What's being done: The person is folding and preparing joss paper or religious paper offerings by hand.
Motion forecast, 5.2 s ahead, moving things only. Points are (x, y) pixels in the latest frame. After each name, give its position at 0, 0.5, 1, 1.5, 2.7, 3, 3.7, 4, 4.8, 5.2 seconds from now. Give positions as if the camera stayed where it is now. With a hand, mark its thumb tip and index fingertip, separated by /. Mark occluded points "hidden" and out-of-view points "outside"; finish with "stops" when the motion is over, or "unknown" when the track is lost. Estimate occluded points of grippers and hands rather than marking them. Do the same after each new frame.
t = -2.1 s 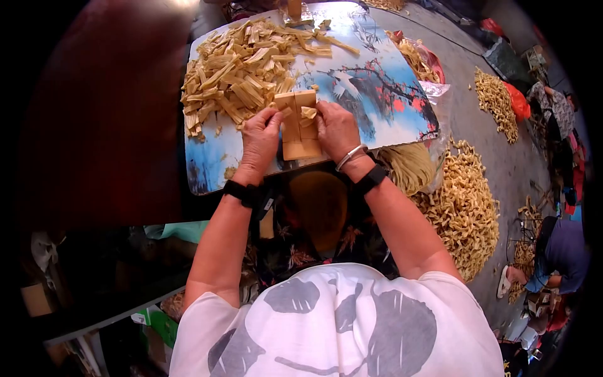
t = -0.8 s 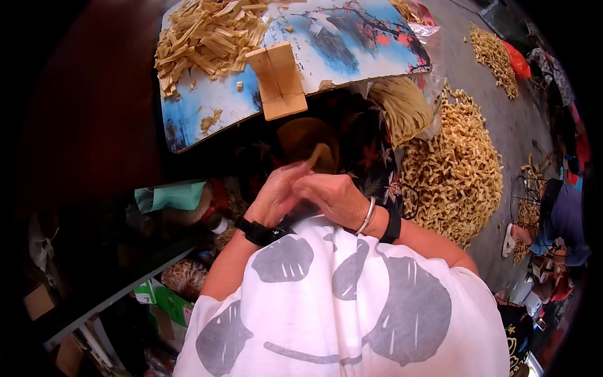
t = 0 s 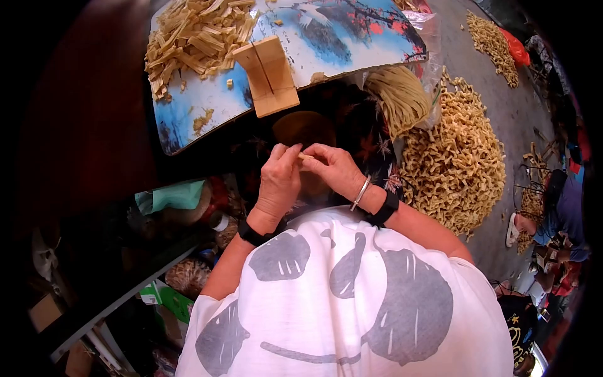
pale yellow strip: (303, 156) (296, 148) (287, 143) (307, 143) (299, 163) (297, 146) (247, 63) (240, 90) (299, 167) (285, 182)
small yellow knot: hidden hidden hidden hidden hidden hidden (282, 53) (299, 94) (310, 165) hidden
left hand: (293, 159)/(301, 146) (294, 155)/(294, 155) (288, 150)/(293, 140) (299, 160)/(301, 158) (288, 169)/(292, 176) (282, 158)/(286, 164) (244, 68)/(243, 71) (238, 98)/(251, 101) (287, 156)/(302, 164) (279, 147)/(285, 156)
right hand: (305, 157)/(304, 159) (299, 149)/(299, 152) (302, 159)/(308, 157) (299, 144)/(305, 143) (304, 149)/(308, 150) (305, 122)/(306, 126) (286, 57)/(287, 56) (305, 93)/(304, 102) (295, 167)/(296, 162) (302, 194)/(300, 185)

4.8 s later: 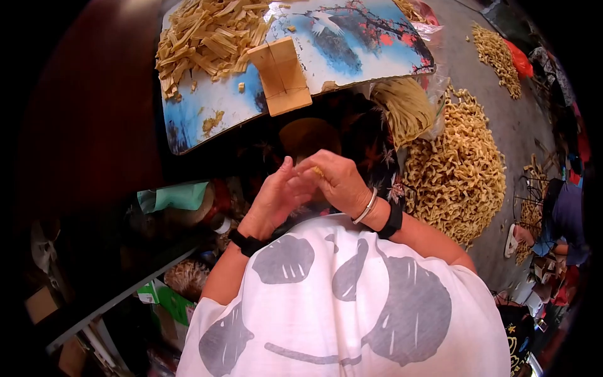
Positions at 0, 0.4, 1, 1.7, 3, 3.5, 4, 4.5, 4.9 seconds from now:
pale yellow strip: (307, 173) (292, 187) (309, 179) (314, 166) (311, 159) (317, 164) (312, 160) (314, 148) (318, 152)
left hand: (295, 161)/(309, 170) (287, 152)/(292, 161) (301, 156)/(303, 160) (308, 163)/(310, 159) (306, 162)/(304, 152) (310, 163)/(310, 162) (300, 161)/(300, 160) (297, 149)/(298, 140) (313, 165)/(318, 167)
right hand: (304, 172)/(305, 168) (310, 200)/(308, 191) (318, 176)/(317, 171) (325, 164)/(325, 160) (318, 159)/(320, 154) (323, 156)/(319, 151) (320, 154)/(320, 150) (311, 154)/(308, 147) (316, 152)/(315, 153)

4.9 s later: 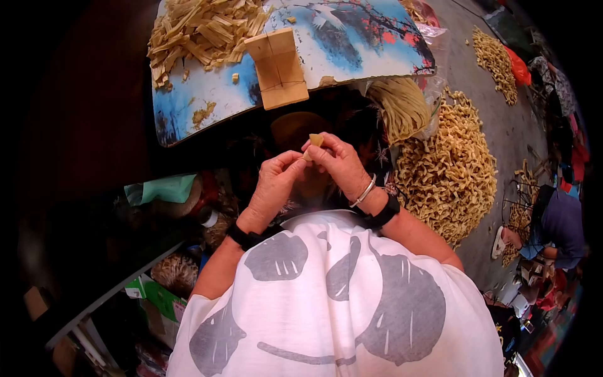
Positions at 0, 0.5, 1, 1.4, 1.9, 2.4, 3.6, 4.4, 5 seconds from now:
pale yellow strip: (312, 149) (316, 147) (302, 142) (276, 49) (238, 40) (241, 47) hidden hidden hidden
small yellow knot: hidden hidden hidden hidden (311, 57) (318, 113) hidden hidden hidden
left hand: (306, 162)/(312, 164) (309, 164)/(311, 170) (289, 149)/(291, 150) (259, 53)/(258, 54) (230, 49)/(237, 39) (225, 65)/(239, 55) (227, 30)/(229, 29) (256, 60)/(256, 50) (248, 61)/(251, 51)
right hand: (311, 149)/(309, 150) (308, 152)/(310, 158) (307, 137)/(305, 139) (291, 44)/(295, 44) (309, 62)/(303, 63) (317, 123)/(305, 116) (319, 162)/(319, 159) (408, 124)/(408, 119) (413, 100)/(413, 96)

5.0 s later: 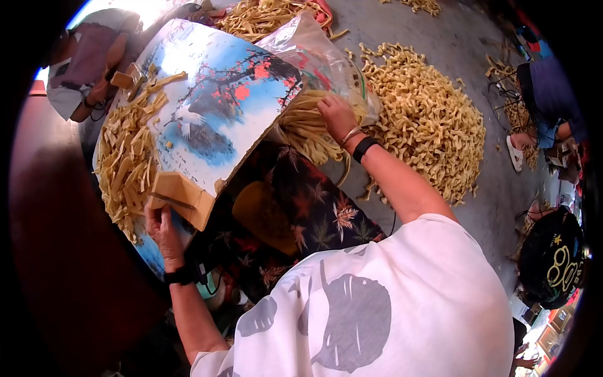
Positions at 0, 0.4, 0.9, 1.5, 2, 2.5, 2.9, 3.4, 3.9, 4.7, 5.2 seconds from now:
long pale yellow strip: hidden (338, 136) (350, 216) (285, 273) (314, 266) (290, 244) (296, 236) (242, 219) (267, 216) (255, 243) (259, 243)
left hand: (165, 206)/(162, 196) (157, 225)/(143, 215) (304, 214)/(329, 200) (99, 367)/(69, 325) (233, 277)/(227, 242) (285, 260)/(297, 253) (264, 268)/(275, 256) (249, 220)/(255, 209) (265, 243)/(272, 240) (239, 235)/(261, 235) (254, 248)/(253, 239)
right hand: (323, 110)/(319, 107) (341, 139)/(344, 134) (333, 266)/(332, 256) (385, 196)/(382, 194) (384, 192)/(372, 194) (310, 163)/(312, 168) (299, 145)/(299, 145) (260, 267)/(247, 266) (256, 198)/(250, 201) (248, 243)/(249, 242) (249, 236)/(252, 236)

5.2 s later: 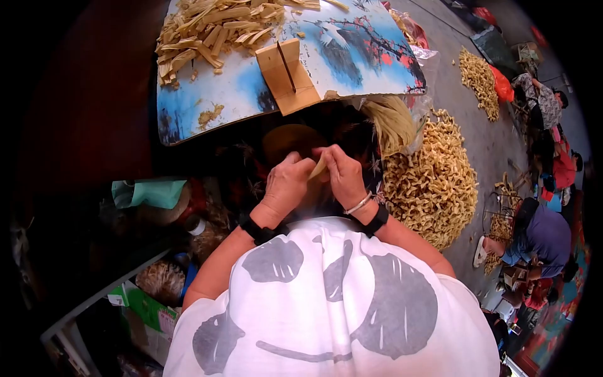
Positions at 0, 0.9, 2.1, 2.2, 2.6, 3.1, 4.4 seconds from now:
long pale yellow strip: (318, 168) (304, 161) (306, 158) (305, 155) (304, 165) (285, 59) (295, 169)
left hand: (303, 170)/(310, 162) (294, 162)/(297, 160) (301, 167)/(306, 175) (299, 164)/(304, 173) (294, 172)/(296, 184) (271, 65)/(269, 67) (298, 173)/(301, 168)
right hand: (325, 153)/(321, 156) (309, 153)/(304, 159) (307, 143)/(308, 144) (302, 150)/(304, 151) (310, 156)/(312, 155) (305, 50)/(307, 51) (310, 194)/(311, 188)

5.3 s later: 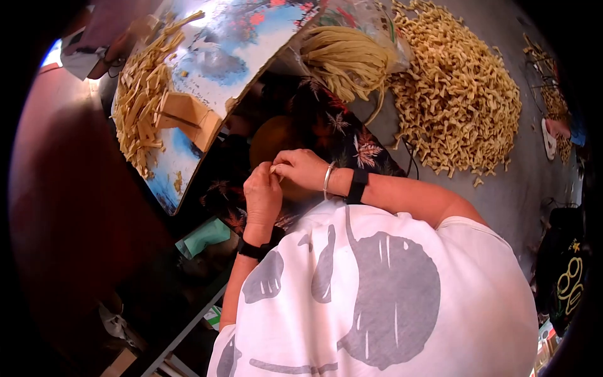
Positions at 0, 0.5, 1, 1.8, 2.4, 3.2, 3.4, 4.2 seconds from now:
long pale yellow strip: (275, 171) (273, 167) (254, 168) (245, 179) (179, 134) (188, 145) (214, 166) (260, 179)
left hand: (271, 170)/(272, 164) (270, 170)/(269, 169) (253, 174)/(254, 165) (239, 185)/(243, 183) (170, 147)/(179, 147) (187, 155)/(190, 145) (217, 166)/(226, 162) (248, 184)/(244, 168)
right hand: (276, 165)/(277, 167) (276, 161)/(276, 165) (264, 173)/(270, 173) (241, 168)/(246, 163) (179, 115)/(187, 115) (199, 162)/(206, 144) (208, 164)/(205, 160) (253, 166)/(258, 167)

